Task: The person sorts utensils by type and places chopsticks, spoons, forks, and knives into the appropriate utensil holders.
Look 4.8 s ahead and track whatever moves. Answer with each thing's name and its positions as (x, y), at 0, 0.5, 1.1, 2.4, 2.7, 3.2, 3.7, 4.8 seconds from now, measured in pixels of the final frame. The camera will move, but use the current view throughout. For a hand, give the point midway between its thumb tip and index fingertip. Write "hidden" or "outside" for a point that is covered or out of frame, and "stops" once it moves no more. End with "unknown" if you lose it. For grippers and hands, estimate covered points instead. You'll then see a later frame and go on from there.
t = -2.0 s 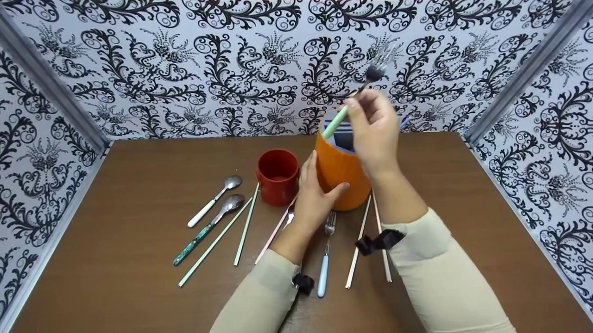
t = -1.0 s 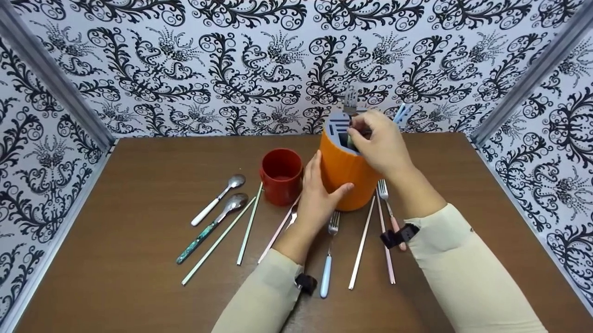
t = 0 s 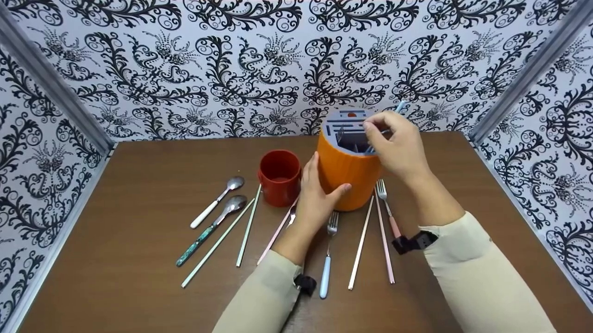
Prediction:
pink-handled fork: (390, 215) (390, 215) (390, 215) (390, 215) (391, 214) (394, 216) (398, 219) (405, 193)
right hand: (367, 128) (400, 145) (404, 178) (391, 212) (390, 214) (395, 216) (400, 220) (406, 195)

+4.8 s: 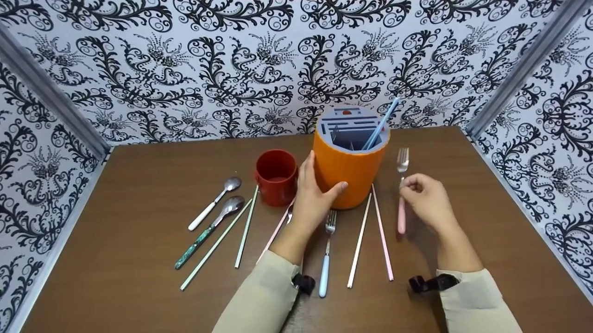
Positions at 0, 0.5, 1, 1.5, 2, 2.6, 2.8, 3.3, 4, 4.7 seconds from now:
pink-handled fork: (402, 190) (410, 152) (385, 116) (374, 104) (361, 111) (347, 113) (339, 127) stops
right hand: (403, 191) (406, 155) (389, 115) (373, 110) (358, 122) (348, 131) (348, 131) (355, 129) (392, 152) (384, 181)

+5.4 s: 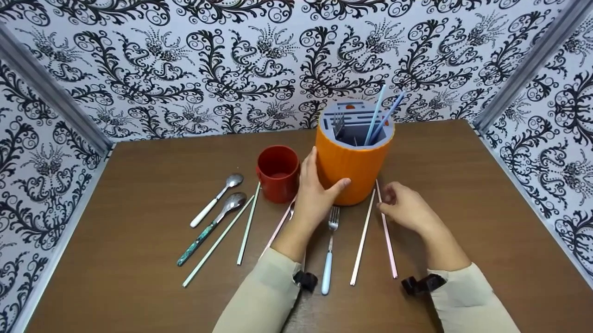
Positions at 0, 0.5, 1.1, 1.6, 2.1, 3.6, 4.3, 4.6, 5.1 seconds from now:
pink chopstick: (386, 229) (386, 229) (387, 229) (389, 230) (390, 226) (395, 201) (406, 172) (415, 154) (445, 116)
right hand: (383, 202) (383, 212) (386, 217) (386, 217) (388, 214) (397, 188) (408, 162) (419, 143) (453, 106)

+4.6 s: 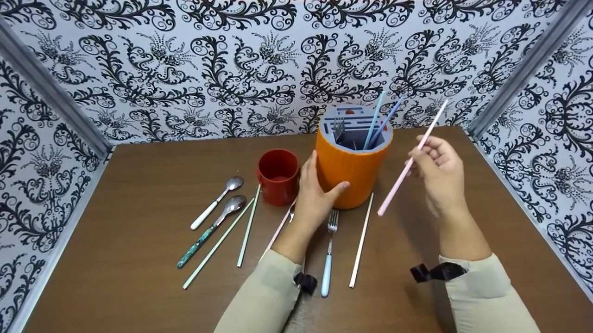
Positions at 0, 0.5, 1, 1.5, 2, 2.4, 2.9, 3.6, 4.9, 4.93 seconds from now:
pink chopstick: (413, 158) (442, 121) (438, 105) (405, 113) (389, 124) stops
right hand: (417, 147) (449, 112) (436, 105) (401, 118) (393, 123) (399, 126) (406, 146) (393, 167) (369, 213) (368, 215)

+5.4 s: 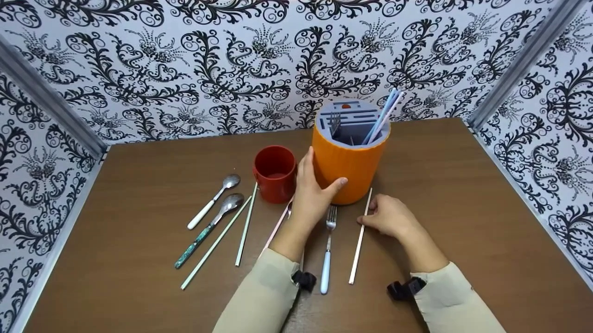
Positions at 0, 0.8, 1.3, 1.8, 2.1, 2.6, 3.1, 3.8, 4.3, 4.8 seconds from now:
cream chopstick: (361, 235) (372, 236) (382, 233) (388, 221) (390, 210) (395, 189) (418, 156) (439, 101) (398, 101) (385, 108)
right hand: (367, 219) (373, 219) (379, 215) (387, 202) (392, 192) (398, 175) (427, 144) (448, 96) (396, 104) (382, 113)

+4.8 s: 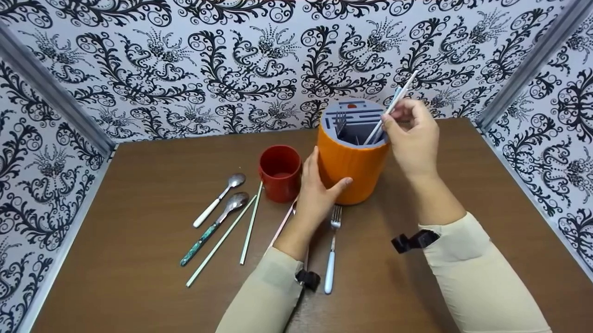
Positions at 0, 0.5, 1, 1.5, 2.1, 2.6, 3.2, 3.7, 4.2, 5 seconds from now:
right hand: (388, 113) (388, 116) (393, 118) (401, 130) (400, 162) (387, 176) (363, 196) (341, 228) (335, 244) (344, 248)

